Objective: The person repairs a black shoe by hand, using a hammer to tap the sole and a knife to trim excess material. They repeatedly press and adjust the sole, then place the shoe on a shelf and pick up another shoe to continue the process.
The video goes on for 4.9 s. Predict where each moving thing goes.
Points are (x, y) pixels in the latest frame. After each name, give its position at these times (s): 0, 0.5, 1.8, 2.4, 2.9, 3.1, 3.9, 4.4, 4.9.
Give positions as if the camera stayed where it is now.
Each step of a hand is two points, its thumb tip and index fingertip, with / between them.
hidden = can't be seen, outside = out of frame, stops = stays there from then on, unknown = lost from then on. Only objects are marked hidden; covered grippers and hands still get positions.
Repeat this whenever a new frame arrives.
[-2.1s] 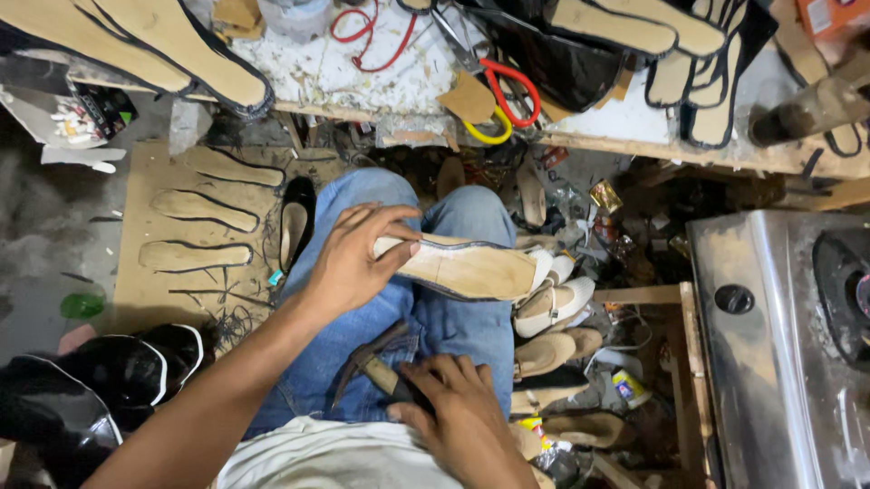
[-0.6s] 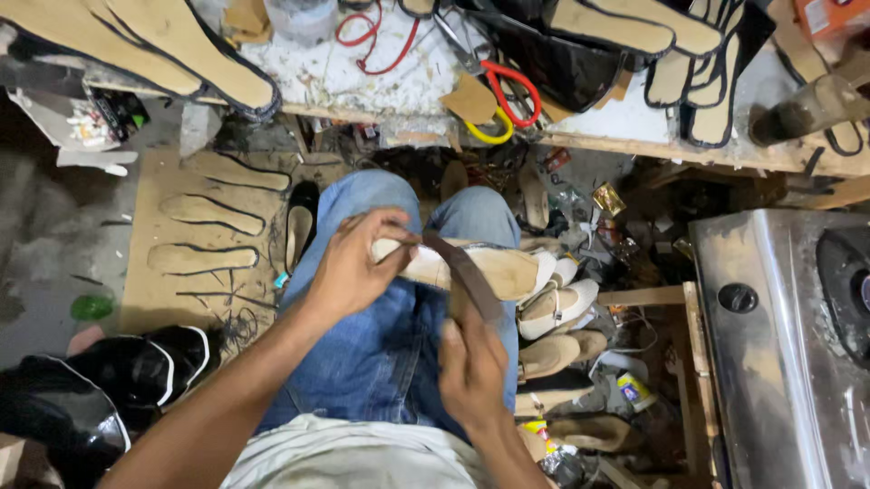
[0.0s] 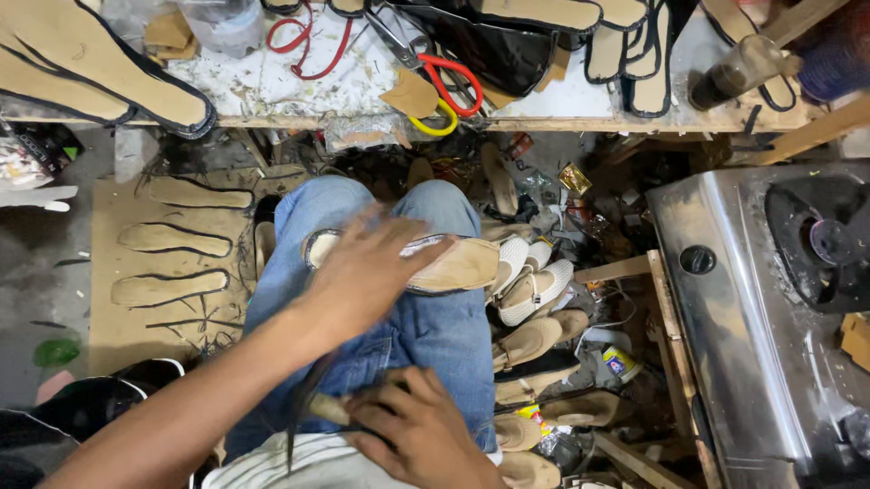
wooden shoe last with insole: (402, 259) (398, 236) (314, 264) (321, 272) (331, 266) (325, 265) (365, 222) (380, 247) (378, 248)
left hand: (405, 275)/(453, 238) (392, 204)/(413, 182) (280, 221)/(357, 238) (292, 236)/(362, 246) (313, 230)/(376, 243) (300, 231)/(366, 245) (428, 256)/(477, 222) (438, 293)/(452, 213) (447, 271)/(466, 219)
right hand: (354, 443)/(350, 411) (430, 331)/(459, 278) (384, 66)/(371, 37) (369, 51)/(366, 26) (371, 44)/(371, 39) (359, 45)/(363, 28) (508, 241)/(508, 233) (466, 264)/(467, 255) (472, 265)/(477, 242)

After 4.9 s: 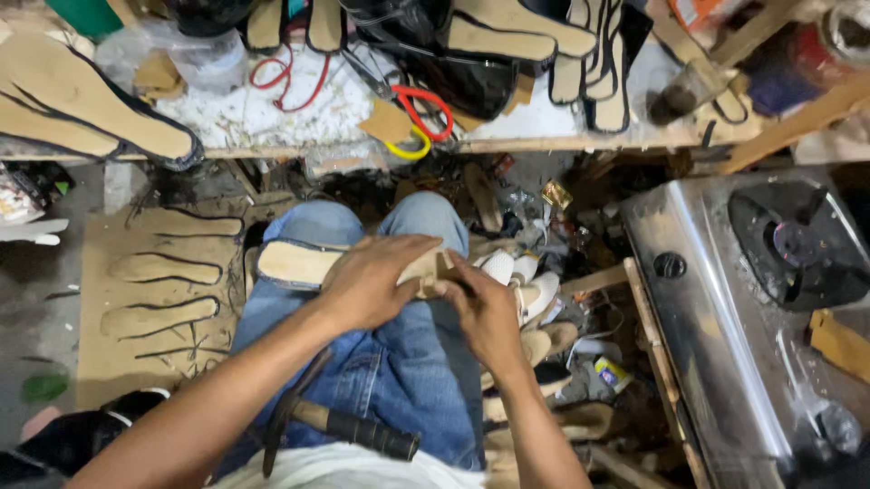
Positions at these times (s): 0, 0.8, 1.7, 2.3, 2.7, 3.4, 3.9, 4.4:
wooden shoe last with insole: (353, 268) (355, 277) (355, 277) (355, 278) (355, 271) (309, 254) (279, 269) (250, 330)
cobbler's hammer: (324, 418) (469, 313) (467, 317) (475, 326) (435, 378) (318, 442) stops
left hand: (420, 286)/(436, 236) (422, 289)/(419, 249) (424, 291)/(418, 253) (420, 289)/(420, 252) (416, 311)/(438, 256) (253, 201)/(323, 184) (196, 205)/(266, 196) (212, 272)/(240, 258)
right hand: (444, 279)/(448, 258) (478, 348)/(487, 309) (479, 348)/(484, 308) (470, 349)/(477, 311) (431, 399)/(436, 379) (335, 344)/(351, 279) (298, 384)/(323, 288) (400, 124)/(407, 101)

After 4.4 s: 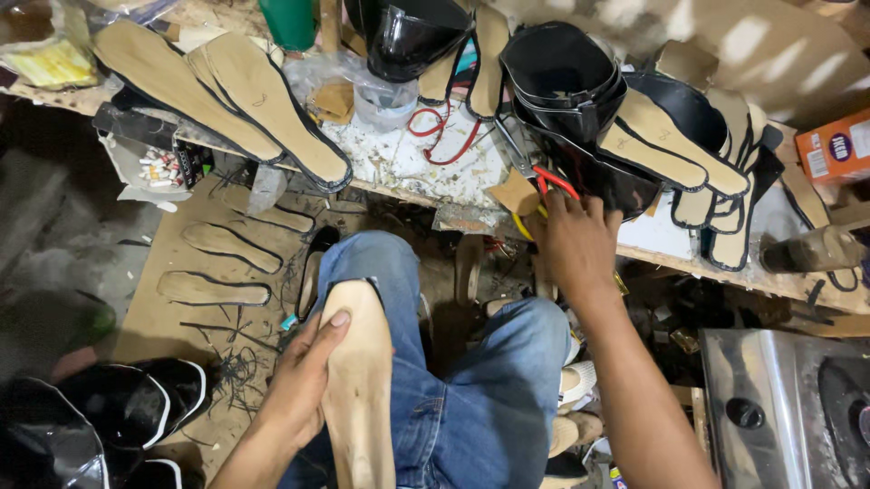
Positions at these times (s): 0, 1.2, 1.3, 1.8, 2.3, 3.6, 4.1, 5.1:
wooden shoe last with insole: (357, 384) (393, 374) (398, 373) (397, 384) (409, 407) (362, 432) (359, 436) (257, 274)
scissors with red and yellow handles: (536, 179) (497, 349) (478, 365) (456, 383) (470, 382) (472, 416) (477, 398) (434, 384)
left hand: (342, 318)/(360, 303) (384, 318)/(389, 286) (387, 318)/(393, 288) (387, 334)/(395, 301) (413, 367)/(427, 325) (411, 409)/(429, 373) (420, 411)/(436, 370) (369, 338)/(352, 292)
right hand: (540, 217)/(553, 196) (466, 408)/(481, 346) (450, 456)/(475, 360) (458, 418)/(468, 367) (469, 408)/(487, 350) (473, 484)/(477, 392) (489, 438)/(483, 389) (411, 447)/(444, 360)

